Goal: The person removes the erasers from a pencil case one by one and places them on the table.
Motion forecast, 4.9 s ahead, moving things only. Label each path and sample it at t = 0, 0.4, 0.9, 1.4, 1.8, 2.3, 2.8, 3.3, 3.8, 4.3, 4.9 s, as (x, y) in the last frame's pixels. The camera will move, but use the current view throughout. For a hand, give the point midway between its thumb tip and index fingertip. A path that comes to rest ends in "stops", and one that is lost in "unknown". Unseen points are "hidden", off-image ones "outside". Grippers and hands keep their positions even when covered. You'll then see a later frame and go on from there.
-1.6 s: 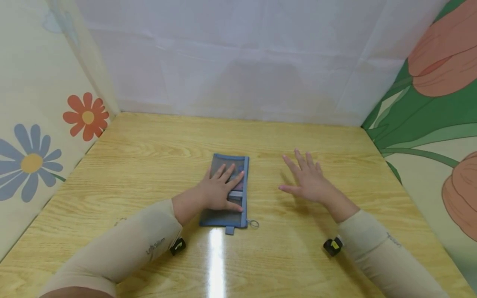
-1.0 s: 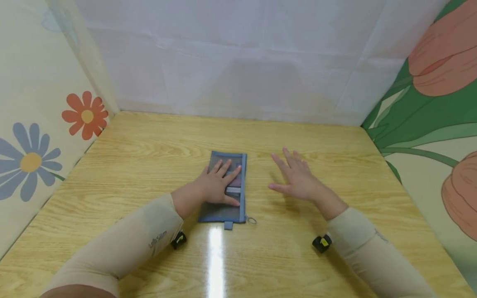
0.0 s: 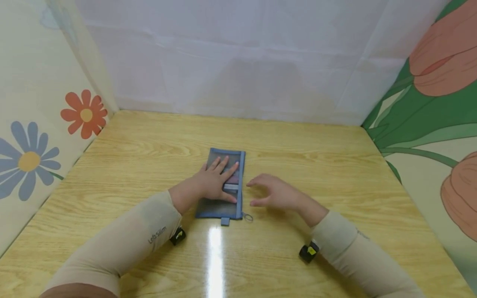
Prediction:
right hand: (240, 194) (236, 206) (240, 218) (241, 214) (241, 214) (239, 216) (240, 211) (240, 207) (239, 206) (240, 202) (241, 199)

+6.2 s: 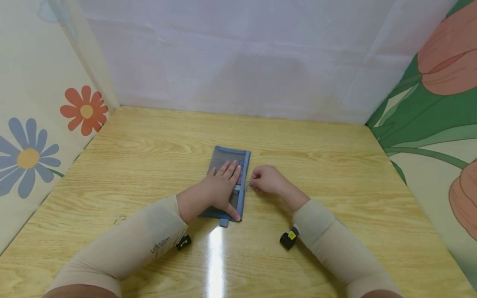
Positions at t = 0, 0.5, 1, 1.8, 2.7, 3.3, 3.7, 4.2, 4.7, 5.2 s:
right hand: (243, 184) (245, 179) (247, 175) (247, 172) (249, 165) (250, 162) (251, 160) (252, 158) (255, 156) (255, 155)

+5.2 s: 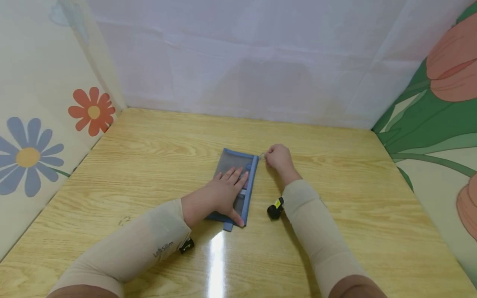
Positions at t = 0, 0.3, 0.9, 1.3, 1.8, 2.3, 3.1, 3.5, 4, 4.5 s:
right hand: (259, 158) (260, 156) (260, 156) (260, 158) (264, 162) (256, 169) (248, 170) (247, 170) (246, 169) (244, 165)

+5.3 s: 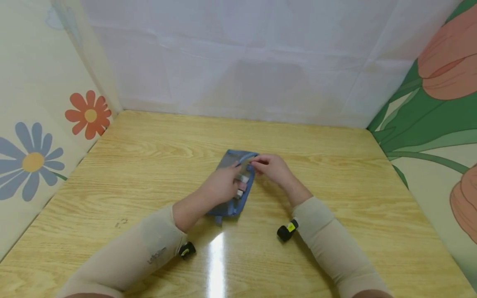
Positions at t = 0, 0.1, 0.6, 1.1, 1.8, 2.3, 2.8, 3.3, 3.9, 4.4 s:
pink eraser: (242, 186) (242, 186) (242, 186) (242, 186) (242, 186) (242, 186) (247, 180) (247, 180) (250, 180) (254, 178)
left hand: (231, 172) (229, 171) (220, 170) (222, 173) stops
right hand: (242, 163) (243, 163) (246, 166) (246, 166) (249, 173) (247, 180) (246, 181) (245, 181) (248, 180) (252, 178)

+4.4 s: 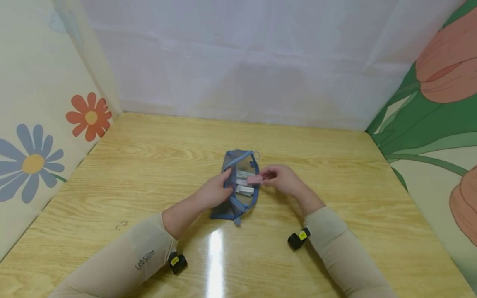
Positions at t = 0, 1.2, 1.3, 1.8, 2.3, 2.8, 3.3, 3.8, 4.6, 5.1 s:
pink eraser: (255, 180) (278, 165) (279, 165) (281, 168) stops
right hand: (252, 180) (276, 166) (277, 166) (278, 169) (278, 170) (277, 170) (269, 167) (251, 171) (240, 176) (242, 176)

